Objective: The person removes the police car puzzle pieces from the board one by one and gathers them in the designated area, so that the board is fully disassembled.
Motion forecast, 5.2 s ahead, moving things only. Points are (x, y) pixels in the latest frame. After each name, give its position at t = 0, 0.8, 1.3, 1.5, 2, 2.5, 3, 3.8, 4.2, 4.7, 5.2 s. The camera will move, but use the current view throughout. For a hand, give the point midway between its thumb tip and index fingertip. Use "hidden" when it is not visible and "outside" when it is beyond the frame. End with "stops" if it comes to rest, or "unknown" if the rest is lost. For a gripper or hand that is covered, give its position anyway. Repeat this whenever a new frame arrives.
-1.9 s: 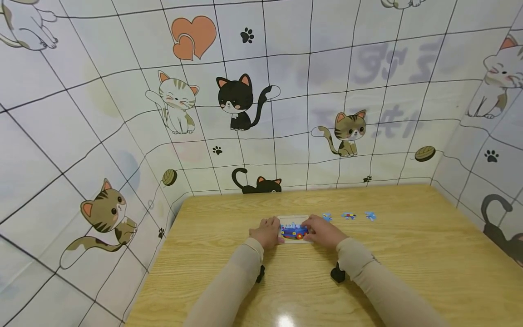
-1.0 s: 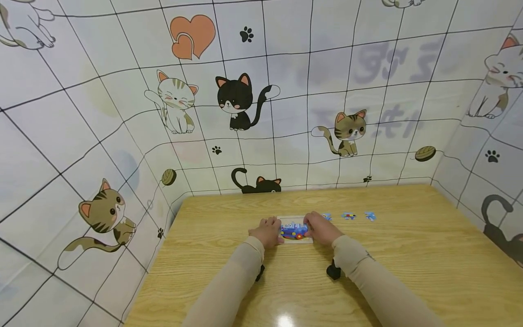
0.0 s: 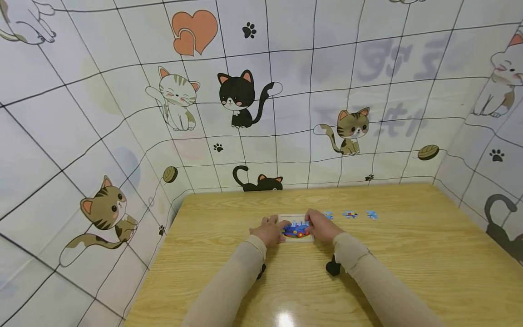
light and dark blue puzzle piece: (305, 225) (305, 226) (305, 226) (305, 226) (305, 226) (305, 224) (316, 221) (338, 221) (350, 222) (365, 224) (376, 227)
right hand: (309, 226) (309, 226) (308, 226) (308, 226) (307, 225) (310, 225) (321, 221) (343, 221) (356, 223) (371, 226) (383, 227)

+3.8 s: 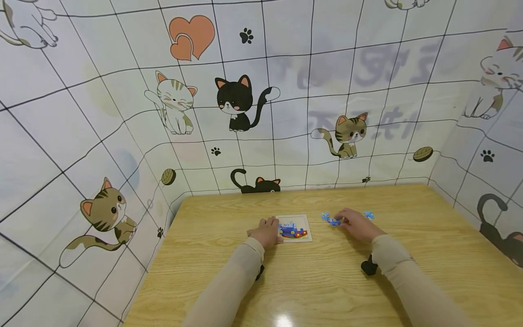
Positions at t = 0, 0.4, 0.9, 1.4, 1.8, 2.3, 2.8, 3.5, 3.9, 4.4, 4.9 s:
light and dark blue puzzle piece: (335, 223) (347, 224) (362, 225) (372, 228) stops
right hand: (340, 222) (353, 224) (367, 227) (379, 228) (381, 229) (352, 218) (304, 224) (295, 229) stops

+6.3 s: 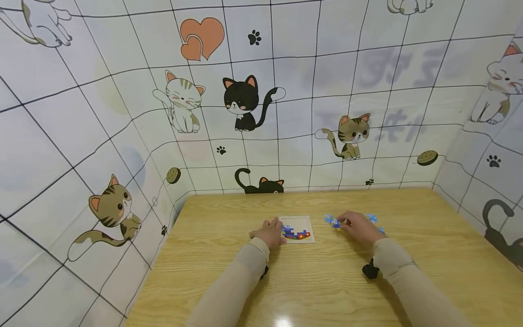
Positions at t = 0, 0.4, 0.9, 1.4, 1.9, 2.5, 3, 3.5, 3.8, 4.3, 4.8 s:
blue and white puzzle piece: (337, 224) (350, 227) (356, 231) stops
dark blue puzzle piece: (287, 229) (287, 229) (287, 229) (287, 229) (287, 229) (287, 229) (287, 228) (286, 228) (288, 228) (299, 224) (316, 225)
right hand: (342, 225) (356, 229) (361, 232) (354, 224) (302, 227) (293, 229) (292, 228) (290, 228) (293, 228) (304, 225) (320, 225)

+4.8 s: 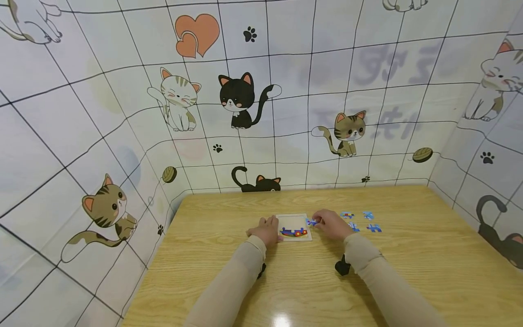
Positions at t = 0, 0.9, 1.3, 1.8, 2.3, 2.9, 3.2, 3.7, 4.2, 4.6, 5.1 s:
dark blue puzzle piece: (313, 223) (331, 228) stops
right hand: (317, 223) (336, 228) (334, 227) (310, 231) (307, 235) stops

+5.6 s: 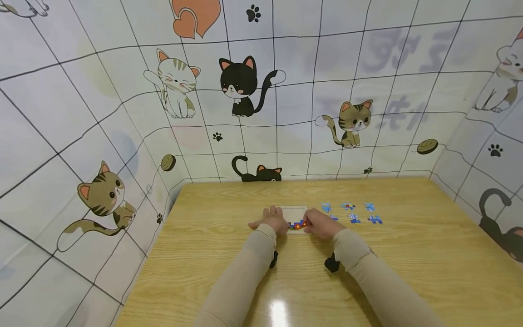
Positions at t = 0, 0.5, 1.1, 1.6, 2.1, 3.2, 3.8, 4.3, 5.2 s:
blue, red and yellow corner puzzle piece: (302, 224) (303, 224) (303, 224) (307, 221) (323, 218) (359, 224) (380, 230) (383, 232) hidden
right hand: (307, 227) (307, 229) (307, 227) (313, 225) (327, 221) (363, 228) (385, 235) (387, 236) (333, 223)

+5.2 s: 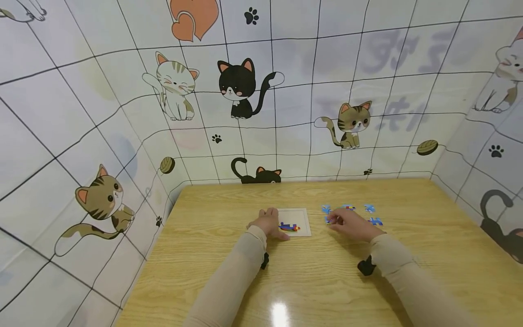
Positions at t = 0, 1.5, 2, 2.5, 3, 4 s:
right hand: (332, 225) (296, 231) (297, 230) (294, 232) (295, 229) (301, 229)

